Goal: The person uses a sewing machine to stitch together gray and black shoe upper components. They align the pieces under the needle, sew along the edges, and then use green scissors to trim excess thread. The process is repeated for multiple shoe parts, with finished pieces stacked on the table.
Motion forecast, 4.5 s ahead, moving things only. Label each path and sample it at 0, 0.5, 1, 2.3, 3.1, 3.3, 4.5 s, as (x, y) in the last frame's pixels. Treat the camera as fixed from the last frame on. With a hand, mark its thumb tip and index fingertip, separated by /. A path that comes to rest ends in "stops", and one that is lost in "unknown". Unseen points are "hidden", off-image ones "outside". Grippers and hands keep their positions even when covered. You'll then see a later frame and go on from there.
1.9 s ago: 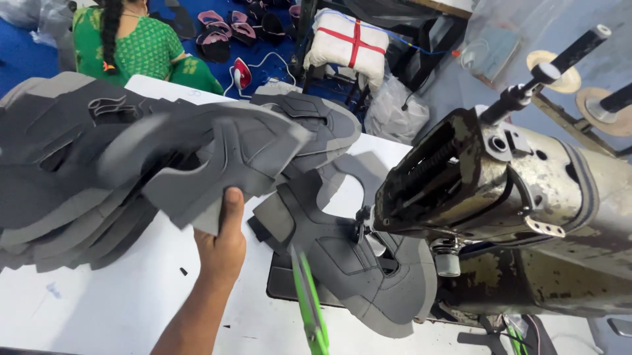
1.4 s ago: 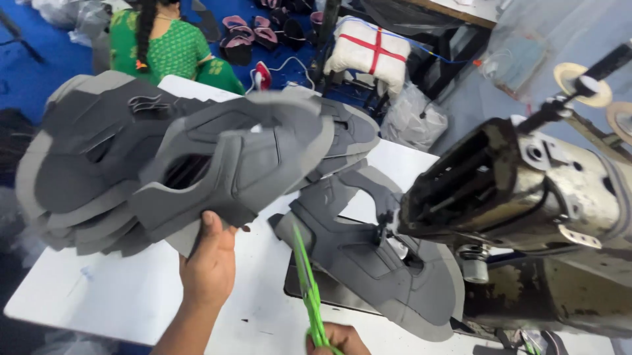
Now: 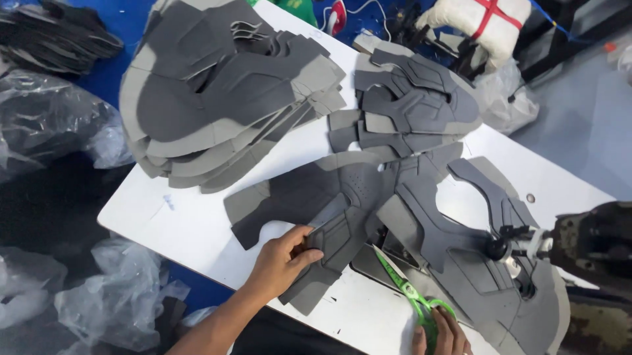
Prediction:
gray and black shoe upper: (318, 209) (324, 209) (327, 217) stops
green scissors: (410, 291) (420, 295) (433, 305) stops
left hand: (322, 256)/(314, 232) (319, 242)/(319, 226) (320, 239)/(321, 226) (323, 236)/(320, 228) (324, 238)/(321, 227) (329, 244)/(322, 227) (323, 237)/(321, 225)

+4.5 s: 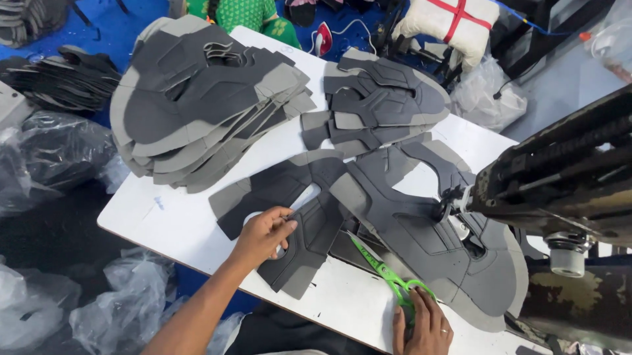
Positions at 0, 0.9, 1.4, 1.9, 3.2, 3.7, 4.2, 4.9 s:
gray and black shoe upper: (292, 207) (364, 110) (424, 90) stops
gray and black shoe upper: (434, 229) (434, 229) (447, 252) (415, 245) (407, 221) (414, 217) (411, 215) (420, 230)
green scissors: (387, 273) (389, 279) (388, 288) (412, 289) stops
left hand: (295, 225)/(295, 216) (329, 165)/(333, 136) (441, 211)/(436, 192) (438, 261)/(419, 220) (436, 231)/(419, 188) (444, 230)/(428, 194) (444, 240)/(428, 209) (436, 226)/(451, 212)
right hand: (399, 312)/(415, 292) (399, 316)/(416, 297) (386, 332)/(385, 314) (455, 262)/(467, 237) (458, 246)/(451, 230) (469, 239)/(458, 244) (464, 240)/(453, 241) (450, 258)/(456, 243)

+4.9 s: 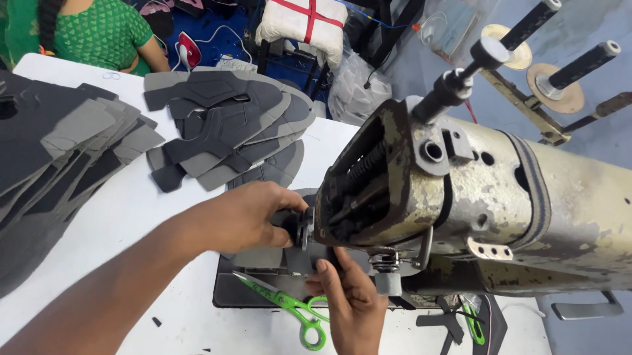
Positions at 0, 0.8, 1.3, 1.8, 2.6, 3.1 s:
gray and black shoe upper: (291, 247) (284, 242) (288, 233) (290, 224) (264, 223) (262, 221)
left hand: (285, 250)/(304, 228) (261, 289)/(255, 302) (292, 257)/(290, 262) (290, 243)/(292, 245) (277, 249)/(283, 252) (250, 344)/(249, 342)
right hand: (324, 267)/(333, 248) (331, 266)/(335, 244) (323, 269)/(336, 242) (326, 261)/(334, 241) (387, 255)/(389, 241) (419, 264)/(425, 245)

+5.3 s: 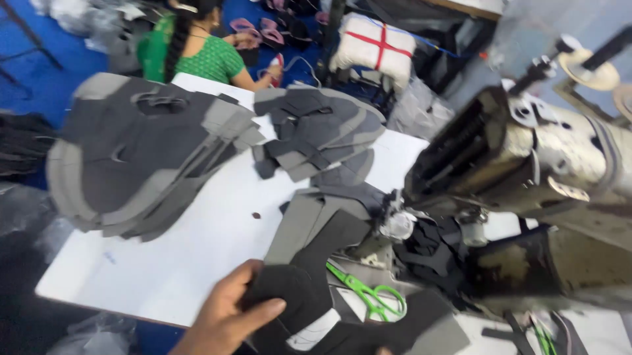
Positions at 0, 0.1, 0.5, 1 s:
gray and black shoe upper: (331, 301) (354, 316) (381, 314) (399, 332)
small black Y-shaped fabric piece: (513, 337) (513, 337) (500, 346) (380, 299)
left hand: (276, 298)/(283, 265) (307, 300)/(311, 270) (345, 286)/(346, 263) (356, 304)/(356, 280)

